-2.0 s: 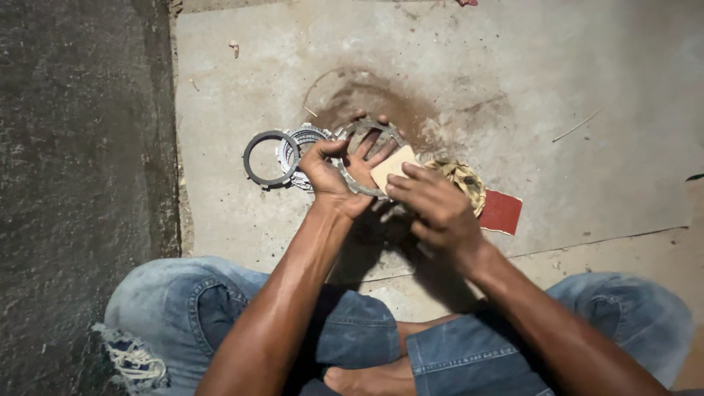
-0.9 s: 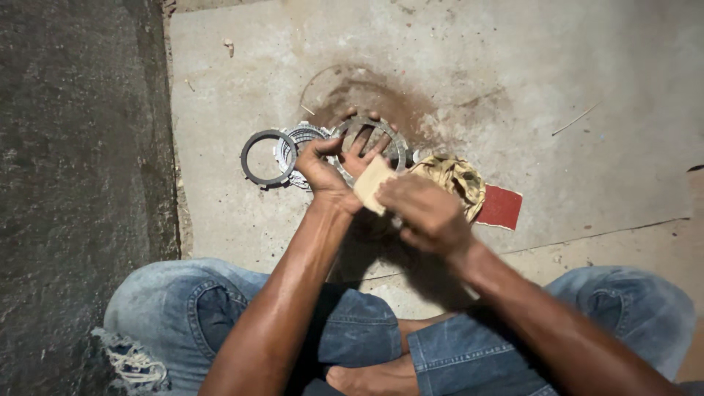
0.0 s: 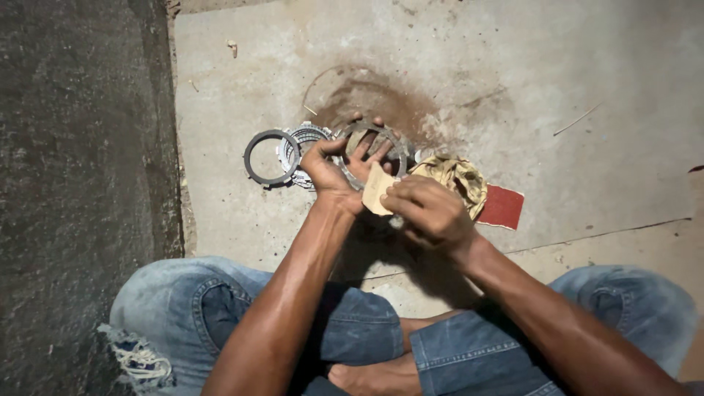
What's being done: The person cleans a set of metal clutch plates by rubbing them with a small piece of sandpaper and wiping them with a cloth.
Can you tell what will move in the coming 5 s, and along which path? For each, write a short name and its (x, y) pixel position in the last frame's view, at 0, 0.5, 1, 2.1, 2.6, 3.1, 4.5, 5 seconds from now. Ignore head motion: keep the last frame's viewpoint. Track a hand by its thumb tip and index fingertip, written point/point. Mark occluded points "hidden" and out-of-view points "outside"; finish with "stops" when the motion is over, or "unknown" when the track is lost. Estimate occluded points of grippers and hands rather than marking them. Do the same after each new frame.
grey toothed metal clutch plate: (371, 155) (368, 160) (372, 146) (384, 157) (365, 135) (359, 146) (365, 147) (364, 144)
small tan-backed sandpaper piece: (381, 189) (395, 170) (446, 148) (423, 188) (411, 184) (385, 157) (392, 155) (375, 182)
left hand: (336, 141)/(356, 116) (334, 140)/(353, 118) (332, 128)/(363, 94) (350, 131)/(365, 101) (338, 121)/(358, 91) (328, 129)/(358, 101) (336, 127)/(365, 101) (329, 130)/(362, 104)
right hand: (418, 200)/(399, 185) (407, 182)/(405, 171) (464, 153)/(453, 140) (420, 165)/(414, 163) (408, 168)/(407, 164) (394, 194)/(381, 166) (398, 192)/(388, 178) (410, 189)/(388, 181)

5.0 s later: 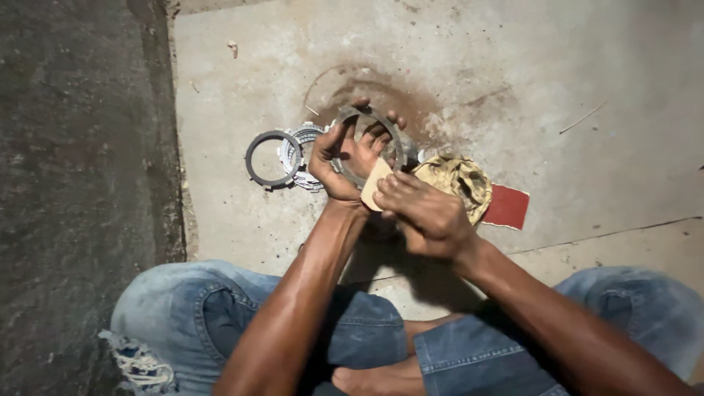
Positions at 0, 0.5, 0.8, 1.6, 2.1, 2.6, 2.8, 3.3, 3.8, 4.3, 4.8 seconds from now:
grey toothed metal clutch plate: (367, 145) (367, 147) (372, 145) (372, 153) (369, 159) (364, 161) (364, 162) (358, 157) (354, 153) (356, 155) (360, 157)
small tan-backed sandpaper piece: (378, 184) (394, 159) (383, 176) (426, 158) (370, 186) (368, 181) (375, 188) (373, 187) (372, 190) (369, 187) (377, 187)
left hand: (332, 131)/(365, 104) (333, 128)/(365, 101) (334, 126)/(374, 99) (330, 123)/(393, 98) (342, 131)/(362, 124) (348, 132)/(351, 105) (355, 135)/(355, 106) (349, 130)/(344, 94) (347, 127)/(335, 90) (348, 129)/(340, 91) (344, 132)/(341, 94)
right hand: (414, 190)/(392, 182) (421, 191)/(395, 172) (415, 197)/(388, 183) (435, 161)/(431, 151) (379, 208)/(374, 193) (381, 205)/(374, 191) (385, 200)/(376, 189) (387, 198)/(378, 187) (387, 197)/(379, 189) (386, 203)/(377, 189) (398, 196)/(379, 182)

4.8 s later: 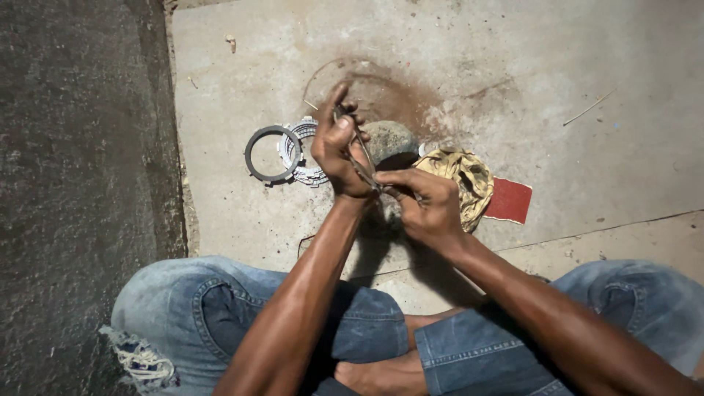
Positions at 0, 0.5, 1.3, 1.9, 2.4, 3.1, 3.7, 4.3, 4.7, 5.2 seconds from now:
grey toothed metal clutch plate: (359, 151) (358, 151) (358, 147) (361, 149) (361, 150) (378, 148) (362, 143) (359, 147) (367, 147) (367, 149)
small tan-backed sandpaper piece: (376, 181) (378, 185) (389, 166) (380, 185) (401, 159) (396, 185) (378, 184) (380, 184) stops
left hand: (343, 125)/(340, 86) (335, 125)/(340, 83) (323, 120)/(347, 87) (316, 120)/(354, 89) (319, 112)/(371, 94) (326, 105)/(406, 111) (314, 118)/(362, 82) (315, 126)/(351, 85) (321, 120)/(360, 80) (323, 122)/(370, 86)
right hand: (398, 191)/(378, 176) (406, 196)/(380, 182) (397, 199)/(383, 177) (399, 216)/(386, 185) (405, 196)/(396, 170) (403, 198)/(390, 168) (392, 212)/(372, 176) (400, 213)/(383, 182) (397, 208)/(381, 182) (409, 215)/(387, 182)

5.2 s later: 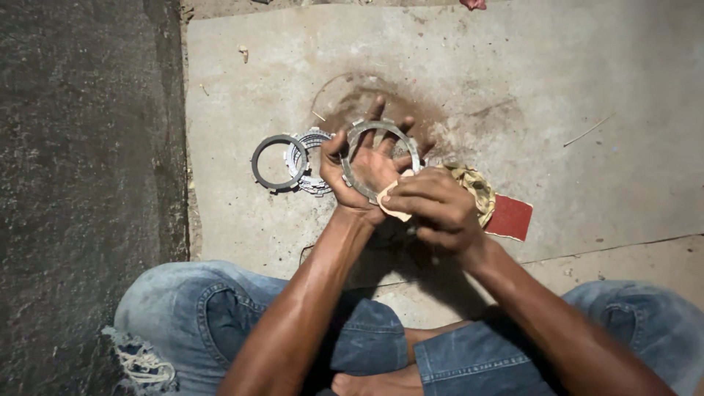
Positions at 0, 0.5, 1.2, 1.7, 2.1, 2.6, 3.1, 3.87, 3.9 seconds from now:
small tan-backed sandpaper piece: (396, 197) (401, 193) (403, 193) (422, 176) (416, 185) (413, 187) (399, 205) (426, 174) (422, 177)
left hand: (338, 134)/(384, 101) (339, 127)/(378, 95) (347, 139)/(376, 108) (341, 134)/(384, 108) (339, 124)/(384, 100) (340, 122)/(399, 103) stops
right hand: (420, 225)/(398, 193) (416, 217)/(405, 186) (414, 206)/(403, 185) (422, 198)/(413, 187) (434, 224)/(411, 193) (429, 229)/(408, 199) (426, 234)/(405, 203) (425, 222)/(415, 191) (423, 223)/(414, 192)

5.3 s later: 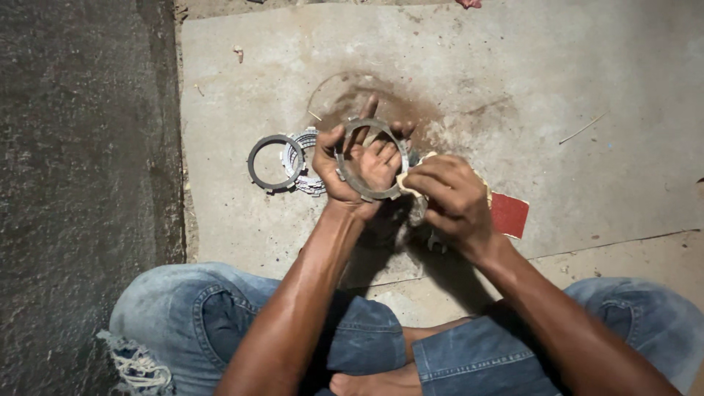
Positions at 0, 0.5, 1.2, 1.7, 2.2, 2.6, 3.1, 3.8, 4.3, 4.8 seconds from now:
small tan-backed sandpaper piece: (414, 178) (412, 182) (404, 190) (419, 178) (406, 191) (411, 183) (433, 163) (397, 189) (397, 192) (407, 179)
left hand: (335, 130)/(376, 99) (333, 131)/(369, 108) (332, 131)/(372, 109) (338, 126)/(381, 106) (338, 130)/(381, 109) (337, 128)/(383, 104) (330, 138)/(383, 85) (350, 153)/(359, 119) stops
right hand: (419, 207)/(409, 183) (413, 196)/(407, 179) (405, 212)/(402, 189) (417, 216)/(406, 185) (412, 221)/(403, 192) (420, 214)/(411, 187) (472, 176)/(445, 159) (414, 216)/(392, 190) (416, 214)/(395, 196) (414, 208)/(398, 191)

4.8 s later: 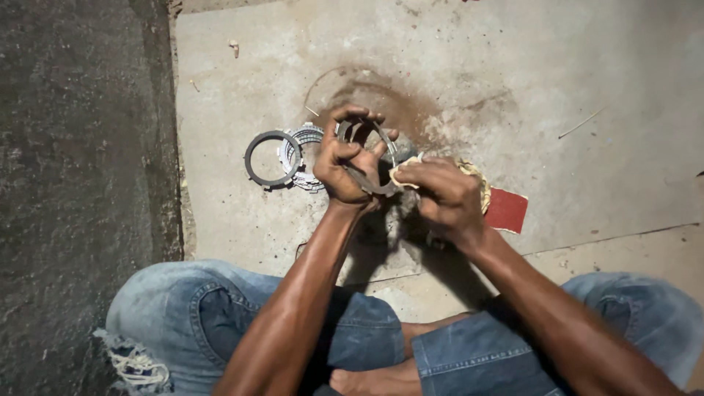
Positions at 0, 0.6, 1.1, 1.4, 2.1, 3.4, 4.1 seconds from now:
grey toothed metal clutch plate: (366, 156) (365, 155) (367, 153) (367, 156) (351, 156) (356, 153) (387, 182)
small tan-backed sandpaper piece: (406, 173) (399, 172) (449, 130) (447, 129) (409, 170) (431, 147) (377, 185)
left hand: (348, 147)/(354, 110) (346, 146)/(354, 111) (332, 139)/(371, 87) (338, 142)/(374, 90) (320, 126)/(359, 96) (322, 126)/(366, 80) (367, 126)/(411, 133)
right hand: (413, 202)/(396, 185) (411, 197)/(393, 184) (475, 144)/(453, 129) (465, 151)/(448, 126) (420, 181)/(405, 159) (452, 164)/(445, 146) (395, 186)/(394, 174)

